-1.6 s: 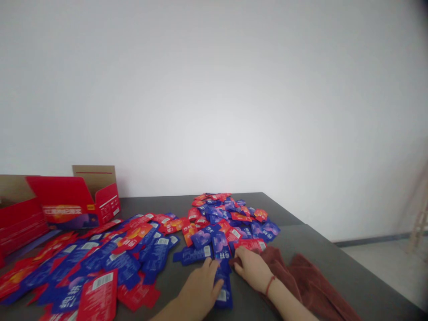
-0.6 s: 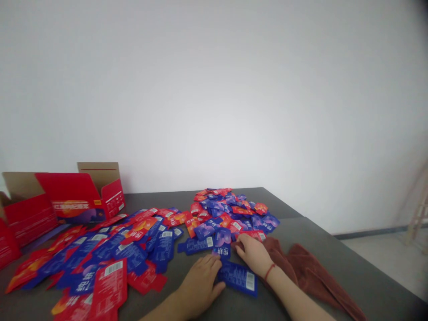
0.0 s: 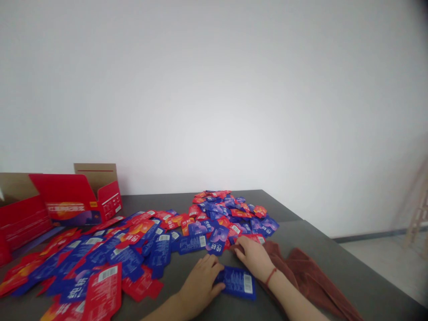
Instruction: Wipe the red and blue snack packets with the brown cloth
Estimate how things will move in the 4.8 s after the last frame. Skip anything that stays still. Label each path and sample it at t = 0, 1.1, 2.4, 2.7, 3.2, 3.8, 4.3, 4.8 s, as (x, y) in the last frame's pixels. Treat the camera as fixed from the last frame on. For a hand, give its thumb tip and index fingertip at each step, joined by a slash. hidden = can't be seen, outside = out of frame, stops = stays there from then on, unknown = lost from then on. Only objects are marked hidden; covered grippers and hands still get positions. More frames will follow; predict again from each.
brown cloth: (304, 276) (284, 273) (288, 279) (309, 283) (302, 281) (291, 279) (284, 279) (291, 280)
blue snack packet: (235, 281) (222, 278) (224, 271) (228, 273) (226, 275) (222, 275) stops
left hand: (222, 286)/(226, 272) (209, 274)/(218, 263) (206, 271)/(218, 261) stops
right hand: (239, 248)/(238, 249) (226, 277)/(223, 271) (226, 288)/(225, 287) (238, 264)/(238, 267) (236, 268)/(234, 269) (231, 273)/(229, 275) (220, 277)/(220, 277) (224, 265)/(224, 268)

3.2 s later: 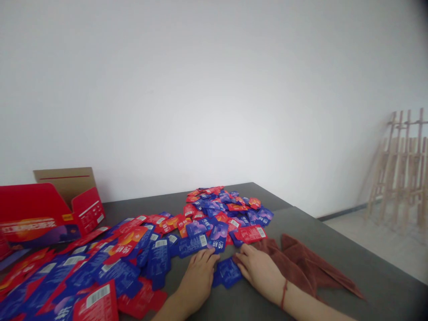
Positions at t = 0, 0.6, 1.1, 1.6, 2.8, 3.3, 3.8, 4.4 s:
brown cloth: (301, 263) (291, 263) (285, 265) (292, 265) (301, 262) (279, 263) (280, 265) (286, 261)
blue snack packet: (229, 271) (225, 273) (221, 274) (224, 273) (229, 269) (224, 266) (217, 272) (220, 271)
right hand: (238, 263)/(237, 264) (234, 269)/(232, 270) (224, 274)/(223, 275) (226, 262)/(226, 265) (243, 259)/(240, 261) (226, 284)/(223, 283) (221, 269)/(221, 267) (226, 267)/(226, 269)

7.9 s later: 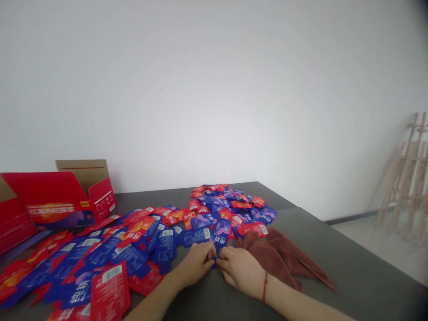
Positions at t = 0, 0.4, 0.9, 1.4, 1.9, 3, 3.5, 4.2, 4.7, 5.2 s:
brown cloth: (278, 256) (300, 260) (292, 259) (281, 262) (285, 264) (296, 256) (289, 256) (293, 254) (307, 256) (305, 253)
blue snack packet: (217, 259) (231, 262) (230, 262) (218, 256) (219, 259) (231, 262) (228, 262) (232, 260) (243, 248) hidden
left hand: (210, 263)/(215, 260) (212, 264)/(221, 254) (211, 263)/(218, 251) (210, 263)/(218, 250) (211, 263)/(219, 249) (210, 262)/(219, 250) (210, 261)/(219, 249) (210, 261)/(219, 250) (238, 260)/(243, 251) (166, 242)/(181, 229)
right hand: (222, 270)/(221, 268) (243, 255)/(242, 258) (239, 268)/(235, 270) (222, 269)/(219, 269) (225, 259)/(223, 260) (242, 255)/(241, 258) (237, 262)/(232, 262) (243, 265)/(236, 264) (250, 245)/(242, 244) (251, 249)/(244, 251)

